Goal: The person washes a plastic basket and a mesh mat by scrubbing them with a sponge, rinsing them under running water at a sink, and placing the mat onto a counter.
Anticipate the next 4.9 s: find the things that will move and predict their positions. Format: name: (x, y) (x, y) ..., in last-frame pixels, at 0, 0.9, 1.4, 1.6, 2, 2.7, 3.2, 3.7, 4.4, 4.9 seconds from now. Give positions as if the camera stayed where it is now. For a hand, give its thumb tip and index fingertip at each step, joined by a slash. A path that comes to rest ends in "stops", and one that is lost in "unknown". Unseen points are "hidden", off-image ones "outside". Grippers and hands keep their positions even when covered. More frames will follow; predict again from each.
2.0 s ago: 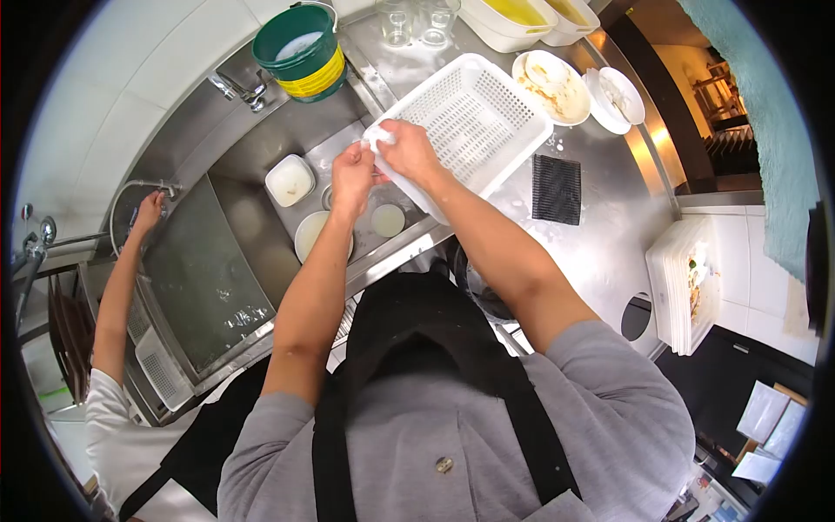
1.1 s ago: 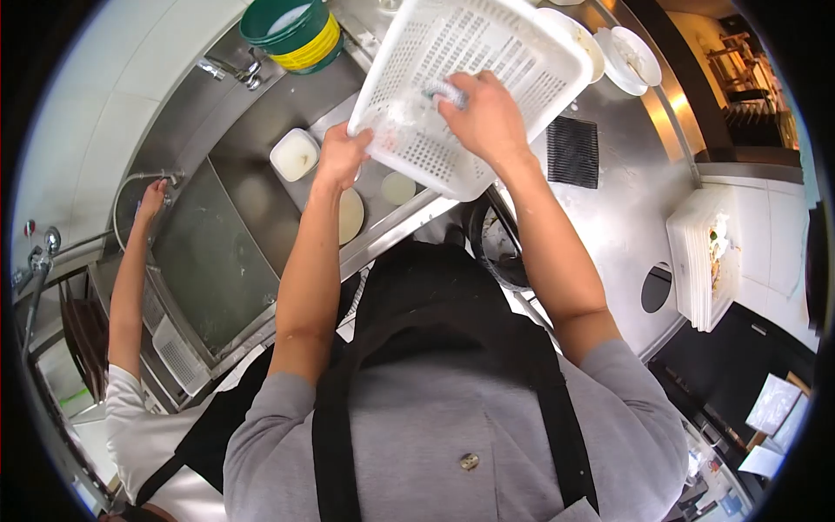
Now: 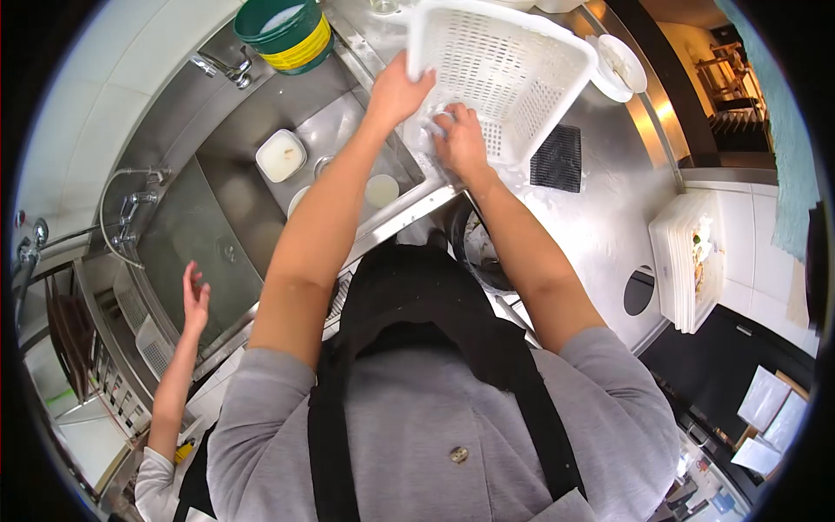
white perforated plastic basket: (496, 78) (503, 77) (541, 78) (547, 85) (556, 99) (552, 112) stops
soapy sponge: (438, 124) (459, 151) (488, 132) (488, 130) (487, 125) (486, 117) (492, 146) (491, 140) (494, 155) (490, 130)
left hand: (430, 76)/(419, 62) (434, 73)/(432, 60) (493, 58)/(495, 45) (526, 47)/(522, 45) (489, 128)/(480, 110) (482, 127)/(474, 120) (480, 130)/(471, 113) (479, 134)/(469, 128) (485, 138)/(477, 125) (488, 150)/(477, 134)
right hand: (439, 137)/(434, 122) (466, 161)/(464, 150) (491, 144)/(493, 132) (471, 132)/(469, 115) (482, 121)/(486, 109) (490, 135)/(488, 130) (499, 164)/(490, 157) (497, 155)/(489, 150) (495, 170)/(492, 167) (489, 140)/(493, 133)

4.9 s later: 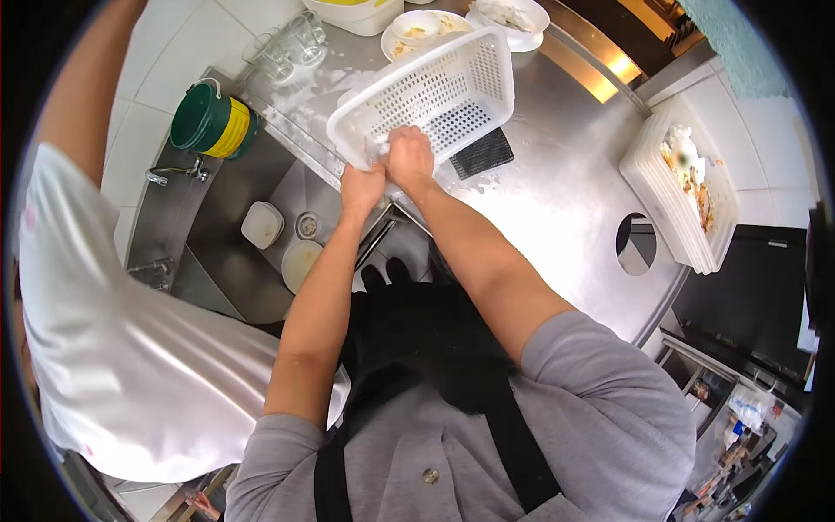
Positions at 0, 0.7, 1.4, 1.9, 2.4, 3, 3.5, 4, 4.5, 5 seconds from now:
white perforated plastic basket: (425, 100) (429, 105) (521, 151) (569, 185) (561, 214) (554, 201) (558, 218) (568, 205) stops
soapy sponge: (384, 144) (388, 150) (457, 178) (503, 203) (500, 232) (497, 215) (496, 202) (504, 244) (505, 242) (510, 249)
left hand: (378, 163)/(370, 153) (384, 170)/(379, 170) (448, 189)/(444, 179) (498, 218)/(491, 208) (488, 235)/(480, 222) (485, 234)/(480, 221) (489, 242)/(490, 233) (495, 198)/(487, 184) (496, 205)/(486, 199) (492, 206)/(480, 197)
right hand: (386, 153)/(388, 145) (390, 160)/(383, 151) (455, 188)/(457, 174) (502, 207)/(504, 194) (504, 243)/(500, 234) (503, 228)/(499, 220) (502, 217)/(493, 201) (505, 250)/(500, 246) (510, 247)/(504, 238) (519, 261)/(507, 248)

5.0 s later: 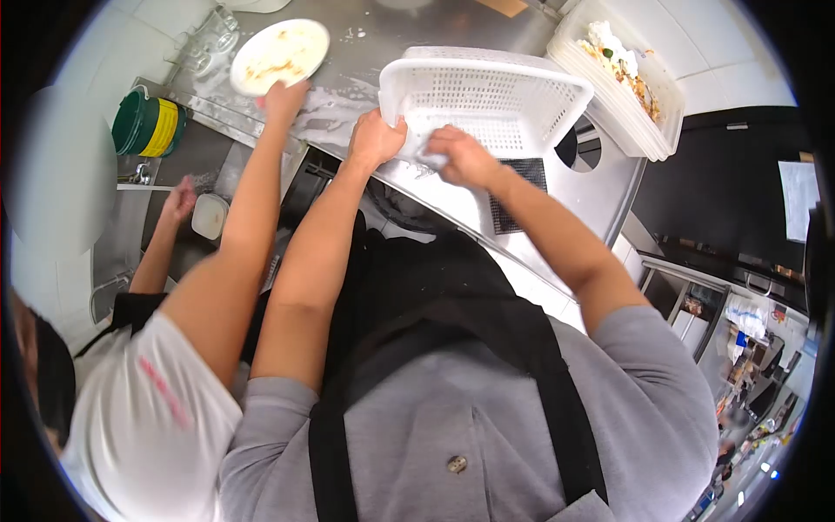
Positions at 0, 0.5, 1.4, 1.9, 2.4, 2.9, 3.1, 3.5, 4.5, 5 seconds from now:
white perforated plastic basket: (483, 107) (473, 110) (465, 104) (457, 92) (448, 92) (445, 55) (463, 38) (470, 51) (451, 99) (464, 95)
soapy sponge: (431, 155) (459, 132) (428, 126) (404, 123) (420, 137) (475, 126) (467, 116) (482, 104) (463, 92) (438, 73)
left hand: (402, 119)/(392, 116) (393, 121)/(384, 120) (389, 131)/(383, 129) (387, 129)/(381, 128) (376, 120)/(370, 120) (376, 22)/(371, 7) (418, 14)/outside (424, 90)/(421, 82) (407, 118)/(406, 114) (444, 104)/(417, 66)
right hand: (443, 166)/(426, 154) (462, 144)/(461, 129) (436, 133)/(432, 122) (414, 133)/(404, 123) (427, 144)/(423, 131) (471, 149)/(469, 124) (456, 133)/(464, 117) (476, 122)/(469, 110) (464, 103)/(459, 90) (446, 80)/(440, 66)

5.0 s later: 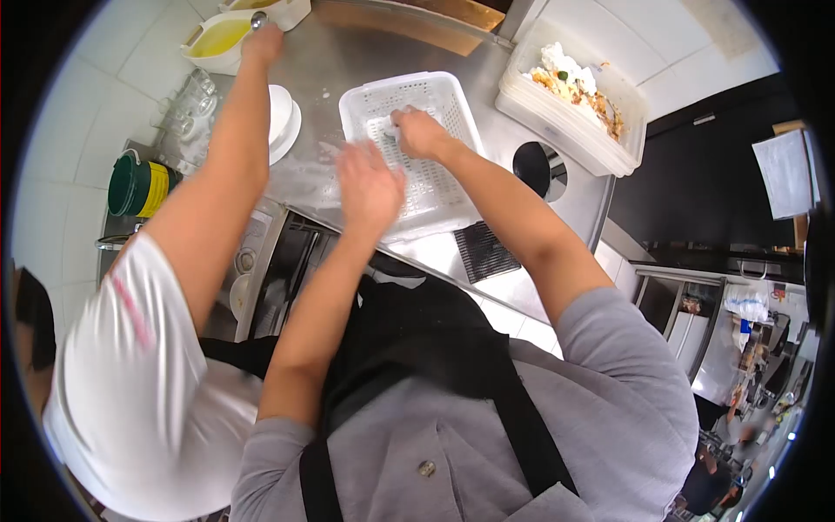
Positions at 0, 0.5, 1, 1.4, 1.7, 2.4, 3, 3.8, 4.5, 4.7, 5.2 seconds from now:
white perforated plastic basket: (415, 154) (427, 147) (416, 174) (415, 173) (410, 171) (409, 171) (416, 160) (390, 134) (370, 108) (368, 123) (405, 118)
soapy sponge: (397, 128) (504, 102) (463, 90) (411, 75) (417, 74) (429, 76) (325, 198) (425, 103) (338, 120) (346, 52) (324, 157)
left hand: (398, 164)/(368, 134) (452, 226)/(449, 215) (432, 261)/(431, 246) (419, 248)/(421, 249) (415, 248)/(417, 248) (406, 248)/(414, 246) (408, 253)/(414, 248) (413, 197)/(409, 196) (289, 155)/(323, 172) (271, 161)/(309, 161) (287, 145)/(319, 157)
right hand: (405, 135)/(398, 121) (508, 96)/(509, 88) (464, 92)/(469, 74) (410, 90)/(399, 81) (415, 72)/(414, 62) (425, 66)/(428, 60) (341, 206)/(320, 200) (424, 106)/(423, 92) (350, 114)/(339, 96) (338, 86)/(334, 77) (339, 155)/(332, 129)

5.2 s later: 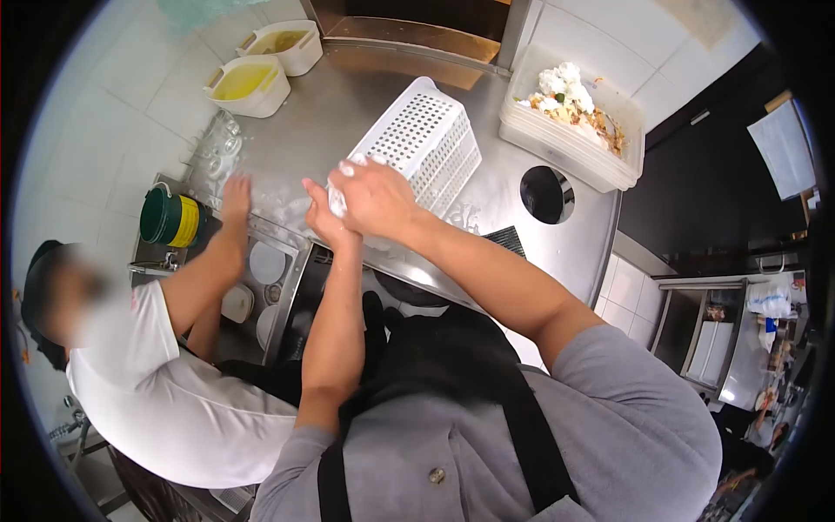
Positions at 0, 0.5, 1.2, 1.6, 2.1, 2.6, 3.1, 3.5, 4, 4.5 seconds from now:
white perforated plastic basket: (411, 154) (420, 170) (432, 185) (418, 194) (416, 198) (425, 183) (413, 177) (407, 185) (399, 199) (412, 204)
soapy sponge: (341, 193) (363, 163) (339, 187) (354, 173) (442, 113) (468, 91) (337, 174) (330, 165) (412, 113) (364, 172)
left hand: (308, 182)/(337, 194) (310, 184)/(337, 201) (310, 191)/(344, 191) (307, 193)/(339, 199) (314, 195)/(335, 211) (319, 200)/(345, 203) (294, 154)/(340, 172) (300, 162)/(331, 181) (289, 168)/(320, 189) (311, 157)/(339, 183)
right hand: (354, 191)/(347, 167) (377, 182)/(362, 170) (349, 192)/(345, 186) (369, 179)/(367, 175) (440, 115)/(440, 107) (453, 84)/(450, 85) (354, 180)/(330, 164) (353, 164)/(343, 150) (399, 137)/(396, 120) (382, 174)/(360, 160)

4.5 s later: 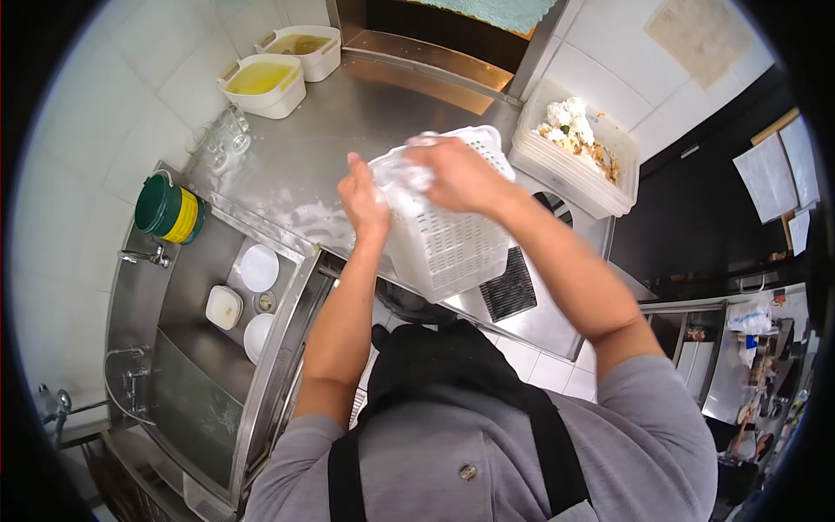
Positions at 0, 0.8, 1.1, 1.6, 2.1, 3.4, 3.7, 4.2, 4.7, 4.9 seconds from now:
white perforated plastic basket: (444, 215) (433, 214) (442, 214) (431, 210) (442, 206) (441, 205) (440, 194) (437, 191) (426, 209) (435, 212)
soapy sponge: (408, 179) (403, 191) (398, 156) (459, 129) (484, 124) (425, 125) (445, 108) (429, 114) (424, 143) (407, 128)
left hand: (350, 158)/(372, 188) (340, 152)/(360, 187) (359, 136)/(382, 173) (336, 146)/(360, 172) (347, 170)/(361, 188) (391, 107)/(395, 146) (400, 113)/(397, 151) (357, 123)/(372, 158) (336, 142)/(354, 177) (354, 141)/(365, 182)
right hand: (426, 183)/(406, 167) (419, 198)/(396, 183) (412, 153)/(404, 139) (455, 143)/(447, 133) (479, 129)/(478, 123) (422, 140)/(423, 119) (440, 117)/(446, 98) (429, 114)/(425, 117) (427, 140)/(427, 133) (414, 137)/(409, 132)

